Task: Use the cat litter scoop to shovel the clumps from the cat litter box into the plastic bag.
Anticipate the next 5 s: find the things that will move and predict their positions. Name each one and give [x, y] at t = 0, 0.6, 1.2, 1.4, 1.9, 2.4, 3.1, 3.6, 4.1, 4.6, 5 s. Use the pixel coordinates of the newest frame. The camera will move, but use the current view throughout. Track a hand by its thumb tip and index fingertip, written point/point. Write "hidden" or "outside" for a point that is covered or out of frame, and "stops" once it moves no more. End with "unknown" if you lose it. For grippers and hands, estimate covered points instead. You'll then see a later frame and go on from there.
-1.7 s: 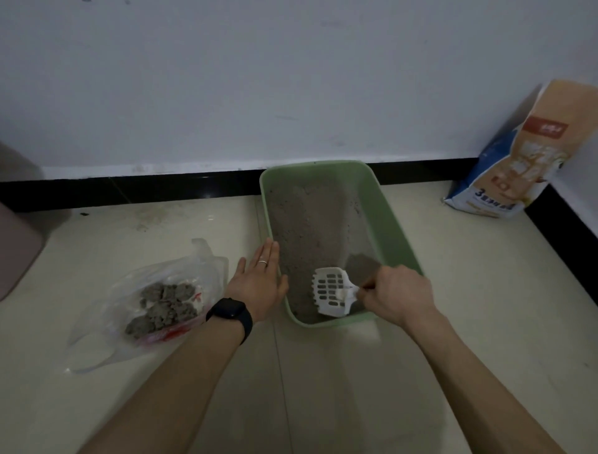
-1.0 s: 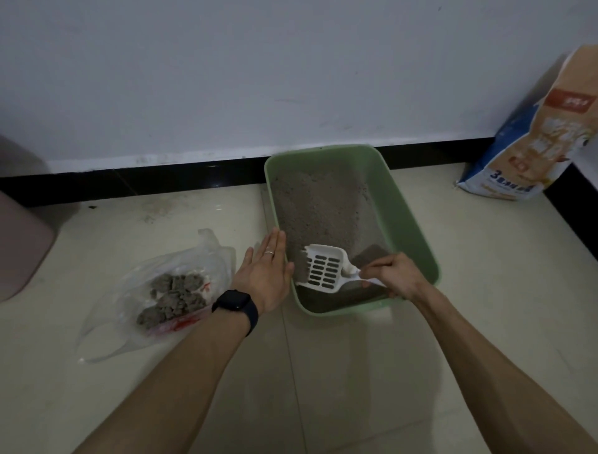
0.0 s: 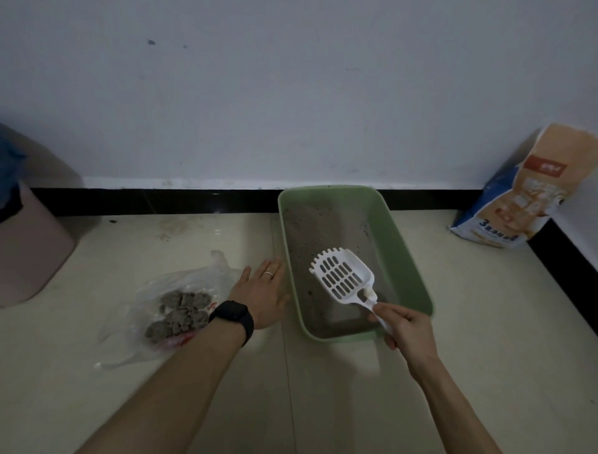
white slotted litter scoop: [346, 278] [217, 296] [351, 282] [342, 293] [334, 292] [351, 292] [341, 289] [333, 288] [346, 287] [312, 273] [213, 298]
left hand: [288, 291]/[283, 257] [153, 332]/[135, 280] [279, 296]/[268, 256] [298, 303]/[284, 264] [300, 302]/[290, 261] [301, 302]/[291, 261] [303, 303]/[291, 261] [302, 302]/[291, 261] [303, 302]/[291, 261] [223, 306]/[214, 260] [157, 343]/[143, 288]
right hand: [376, 307]/[371, 308] [247, 318]/[247, 311] [377, 298]/[377, 294] [370, 303]/[367, 298] [360, 302]/[355, 302] [381, 311]/[379, 308] [370, 303]/[364, 296] [356, 301]/[350, 298] [370, 305]/[368, 304] [343, 300]/[341, 298] [246, 318]/[243, 312]

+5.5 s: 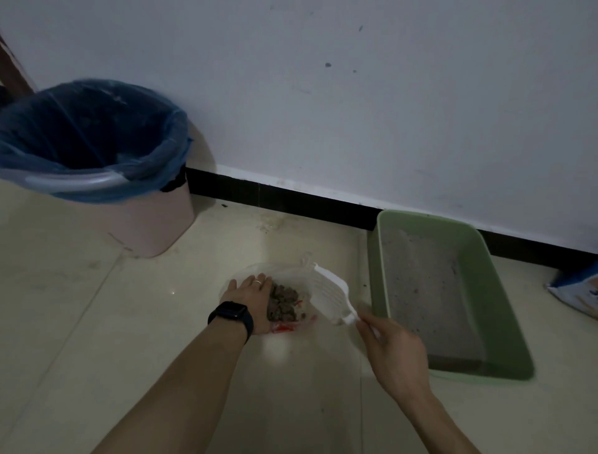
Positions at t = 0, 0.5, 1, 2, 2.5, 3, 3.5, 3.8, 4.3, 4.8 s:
white slotted litter scoop: [332, 296] [414, 288] [415, 285] [427, 288] [465, 327] [485, 293] [462, 305] [441, 302] [447, 298] [454, 318]
left hand: [281, 323]/[271, 272] [342, 282]/[339, 261] [364, 279]/[362, 278] [286, 298]/[290, 296] [389, 292]/[379, 263] [395, 307]/[395, 267] [392, 307]/[394, 268] [392, 308]/[393, 268] [393, 309]/[393, 268] [408, 312]/[396, 277]
right hand: [359, 323]/[357, 314] [432, 322]/[427, 324] [429, 320]/[427, 319] [439, 321]/[436, 322] [492, 351]/[488, 354] [502, 324]/[495, 312] [492, 326]/[486, 321] [461, 315]/[456, 317] [468, 339]/[468, 327] [475, 365]/[477, 352]

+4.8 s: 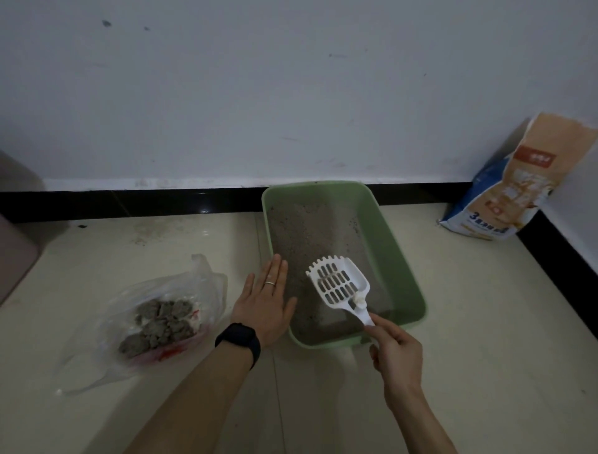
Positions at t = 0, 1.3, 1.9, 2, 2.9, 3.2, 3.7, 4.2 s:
white slotted litter scoop: [341, 285] [320, 303] [336, 303] [335, 305] [332, 303] [319, 308] [322, 307] [334, 309]
left hand: [295, 293]/[281, 259] [297, 313]/[283, 263] stops
right hand: [366, 326]/[365, 313] [347, 318]/[339, 311] [363, 324]/[364, 321] [365, 324]/[367, 319] [367, 323]/[354, 304] [349, 320]/[339, 307] [349, 319]/[348, 316] [365, 327]/[365, 323]

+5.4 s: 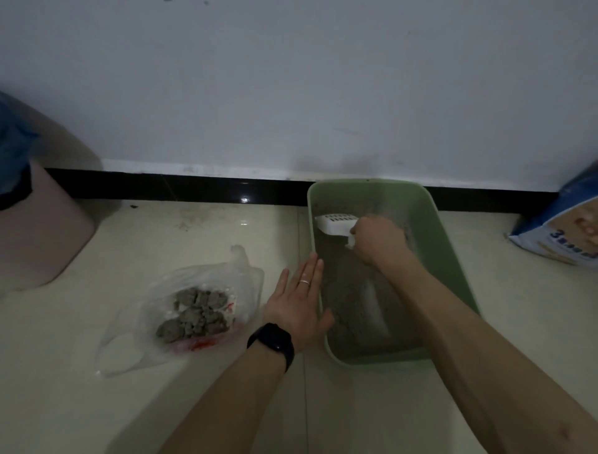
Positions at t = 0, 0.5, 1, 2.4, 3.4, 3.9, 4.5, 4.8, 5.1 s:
white slotted litter scoop: [338, 226] [397, 318] [355, 249] [385, 270] [327, 275] [209, 312] [220, 312] [236, 293] [327, 279]
left hand: [333, 304]/[318, 257] [333, 303]/[318, 257] [332, 302]/[318, 255] [336, 305]/[320, 259] [240, 302]/[232, 250] [147, 344]/[141, 289] [166, 345]/[154, 294] [183, 328]/[173, 280] [224, 303]/[214, 259]
right hand: [350, 242]/[356, 228] [438, 341]/[418, 319] [376, 262]/[368, 258] [399, 313]/[390, 313] [346, 328]/[336, 320] [245, 343]/[241, 321] [254, 342]/[251, 323] [267, 334]/[261, 314] [349, 325]/[351, 315]

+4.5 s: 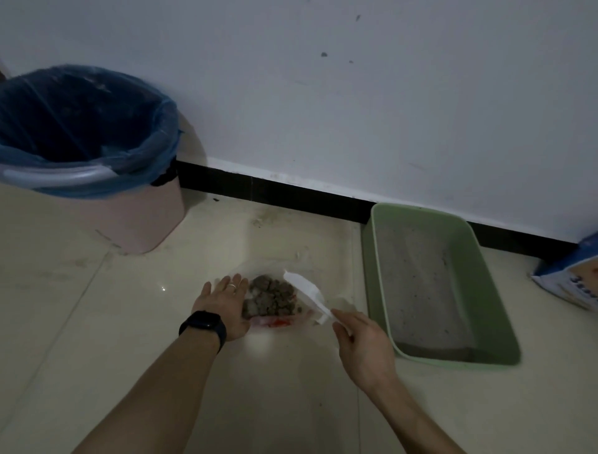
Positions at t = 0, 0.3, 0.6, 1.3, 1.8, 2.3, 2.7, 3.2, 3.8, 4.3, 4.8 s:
white slotted litter scoop: [309, 295] [327, 281] [400, 280] [424, 245] [443, 282] [470, 274] [446, 269] [462, 270] [458, 298] [451, 301] [323, 285]
left hand: [256, 317]/[245, 273] [270, 305]/[262, 265] [306, 289]/[299, 253] [387, 293]/[381, 258] [387, 294]/[381, 259] [386, 293]/[380, 258] [386, 294]/[381, 258] [387, 294]/[381, 259] [396, 316]/[385, 271] [381, 312]/[377, 269] [256, 310]/[242, 263]
right hand: [337, 322]/[333, 307] [352, 317]/[347, 300] [419, 319]/[418, 312] [441, 269]/[436, 257] [462, 304]/[452, 294] [488, 299]/[477, 290] [458, 287]/[448, 288] [473, 307]/[470, 299] [467, 342]/[456, 331] [463, 349]/[454, 336] [350, 320]/[343, 307]

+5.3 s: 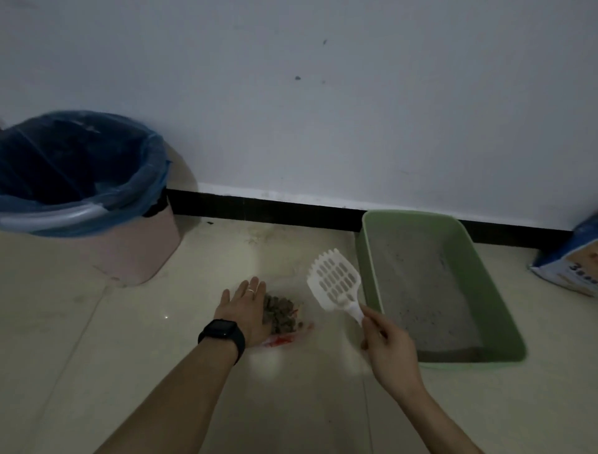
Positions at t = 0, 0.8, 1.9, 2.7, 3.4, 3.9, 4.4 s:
white slotted litter scoop: [335, 283] [414, 279] [391, 254] [435, 290] [395, 280] [302, 304] [300, 307]
left hand: [274, 318]/[262, 277] [390, 301]/[381, 269] [384, 304]/[378, 270] [392, 312]/[380, 277] [316, 297]/[309, 255] [242, 338]/[233, 289] [251, 350]/[245, 295]
right hand: [367, 319]/[359, 305] [430, 297]/[421, 298] [396, 278]/[391, 269] [443, 330]/[446, 315] [415, 325]/[413, 313] [334, 337]/[324, 320] [336, 332]/[324, 316]

